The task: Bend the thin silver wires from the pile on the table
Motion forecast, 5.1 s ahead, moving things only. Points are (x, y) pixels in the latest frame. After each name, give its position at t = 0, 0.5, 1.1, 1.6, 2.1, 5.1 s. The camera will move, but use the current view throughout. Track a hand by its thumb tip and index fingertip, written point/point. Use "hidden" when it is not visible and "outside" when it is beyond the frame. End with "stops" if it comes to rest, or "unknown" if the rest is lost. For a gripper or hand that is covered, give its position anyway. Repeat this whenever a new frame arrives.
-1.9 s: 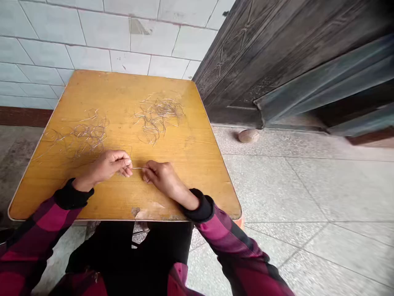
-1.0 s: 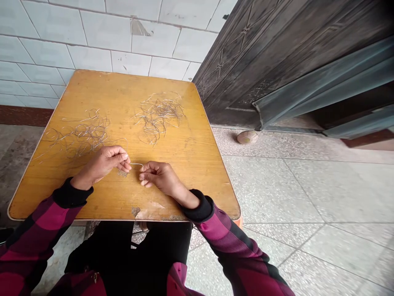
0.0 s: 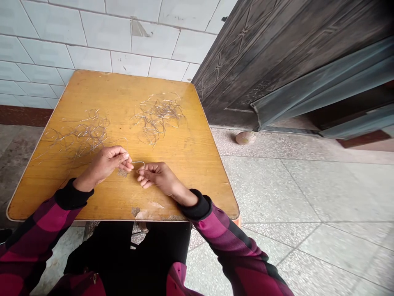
left hand: (133, 155)/(129, 161) (133, 153)/(129, 159) (132, 150)/(128, 157) (134, 155)/(130, 160) (133, 156)/(130, 162) (48, 257)/(53, 246)
right hand: (138, 172)/(138, 176) (137, 170)/(134, 169) (135, 172)/(137, 168) (131, 174)/(136, 170) (129, 177)/(134, 172) (135, 182)/(135, 181)

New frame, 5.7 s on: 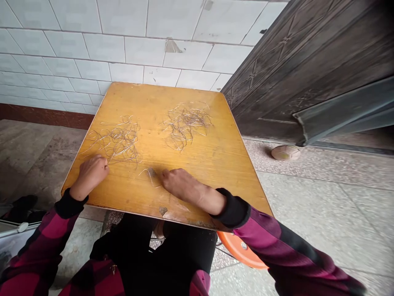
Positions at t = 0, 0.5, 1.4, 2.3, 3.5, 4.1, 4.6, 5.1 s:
thin silver wire: (148, 170) (180, 138) hidden hidden hidden hidden hidden hidden
thin silver wire: (109, 164) (115, 162) (178, 162) (183, 160) (161, 176) (159, 189) (168, 170) (166, 175)
left hand: (105, 166)/(105, 172) (109, 161)/(109, 164) (167, 171)/(162, 176) (166, 157)/(161, 159) (158, 154)/(157, 157) (167, 171)/(162, 176) (150, 151)/(156, 159) (164, 171)/(159, 180)
right hand: (169, 180)/(167, 185) (187, 138)/(185, 141) (185, 157)/(181, 158) (198, 164)/(192, 167) (169, 186)/(156, 175) (173, 195)/(155, 192) (176, 177)/(165, 171) (170, 180)/(161, 178)

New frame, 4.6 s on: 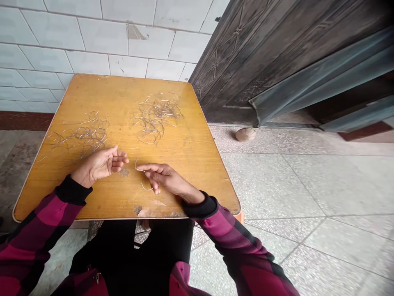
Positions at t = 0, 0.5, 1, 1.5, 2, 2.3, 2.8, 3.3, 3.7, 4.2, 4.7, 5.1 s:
thin silver wire: (136, 168) (136, 173) (138, 176) (134, 170) (137, 163) (139, 157) (140, 157) (143, 154) (140, 158) (142, 161) (142, 160) (140, 157)
left hand: (119, 149)/(125, 157) (134, 169)/(130, 179) (137, 173)/(132, 182) (129, 155)/(127, 159) (129, 155)/(127, 159) (129, 152)/(128, 155) (129, 150)/(127, 153) (130, 150)/(127, 155) (132, 152)/(130, 156) (133, 153)/(132, 156) (132, 153)/(132, 155) (131, 150)/(132, 152)
right hand: (146, 174)/(135, 168) (141, 177)/(133, 176) (142, 175)/(140, 176) (146, 172)/(142, 170) (143, 174)/(140, 173) (144, 168)/(141, 166) (138, 174)/(135, 171) (142, 167)/(139, 164) (147, 164)/(143, 163) (151, 170)/(143, 165) (145, 165)/(143, 163) (143, 166)/(140, 159)

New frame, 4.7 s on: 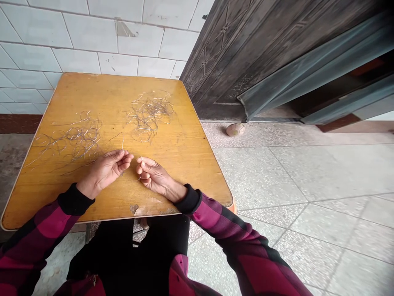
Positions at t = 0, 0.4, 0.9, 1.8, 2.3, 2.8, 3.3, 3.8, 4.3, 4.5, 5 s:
thin silver wire: (136, 158) (134, 156) (136, 160) (136, 159) (138, 167) (141, 171) stops
left hand: (126, 152)/(126, 154) (125, 149)/(125, 151) (122, 146)/(121, 148) (133, 154)/(132, 159) (135, 161)/(131, 171) (139, 167)/(135, 174) (142, 182)/(143, 163) (145, 186)/(144, 164) (127, 163)/(129, 150) (111, 150)/(113, 141) (72, 158)/(72, 154)
right hand: (139, 164)/(138, 162) (137, 165)/(135, 158) (135, 173)/(130, 165) (134, 166)/(131, 170) (142, 161)/(141, 158) (140, 150)/(140, 149) (138, 151)/(137, 149) (139, 150)/(136, 150) (154, 147)/(151, 147) (153, 162)/(151, 162) (139, 190)/(135, 191)

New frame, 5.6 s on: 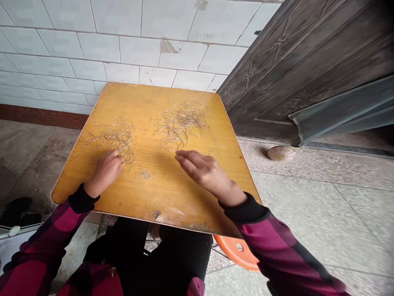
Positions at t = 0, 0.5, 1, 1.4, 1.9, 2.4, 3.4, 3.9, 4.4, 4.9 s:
thin silver wire: hidden hidden (131, 157) (133, 158) (129, 161) (141, 161) (161, 162) (174, 165) (168, 162) (162, 165)
left hand: (121, 162)/(122, 167) (122, 159)/(125, 163) (119, 159)/(129, 160) (122, 159)/(130, 158) (125, 157)/(129, 157) (132, 165)/(134, 165) (149, 163)/(150, 159) (157, 162)/(157, 165) (154, 163)/(153, 166) (152, 163)/(153, 164)
right hand: (184, 164)/(171, 160) (165, 151)/(161, 148) (139, 156)/(139, 159) (140, 157)/(144, 164) (131, 161)/(132, 163) (150, 159)/(153, 154) (171, 156)/(168, 152) (169, 162)/(164, 162) (164, 162)/(162, 163) (158, 163)/(156, 166)

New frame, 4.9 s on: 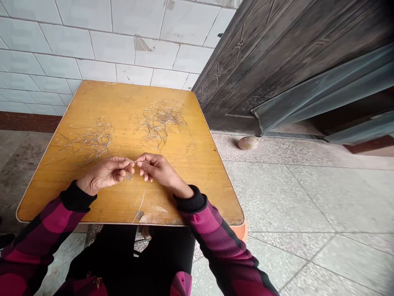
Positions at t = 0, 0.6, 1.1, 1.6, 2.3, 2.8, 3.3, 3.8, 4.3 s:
thin silver wire: (140, 164) (130, 164) (125, 173) (126, 181) (129, 179) (140, 169) (132, 183) (135, 180) (132, 168)
left hand: (130, 164)/(131, 165) (115, 155)/(119, 152) (120, 159)/(122, 158) (128, 166)/(127, 169) (124, 153)/(124, 161) (115, 159)/(127, 152) (136, 178)/(130, 184) (130, 169)/(128, 178) (123, 160)/(122, 166)
right hand: (136, 163)/(136, 166) (130, 169)/(123, 166) (128, 184)/(123, 178) (133, 186)/(128, 186) (135, 179)/(131, 179) (140, 165)/(138, 169) (131, 188)/(130, 192) (139, 183)/(139, 190) (138, 173)/(137, 172)

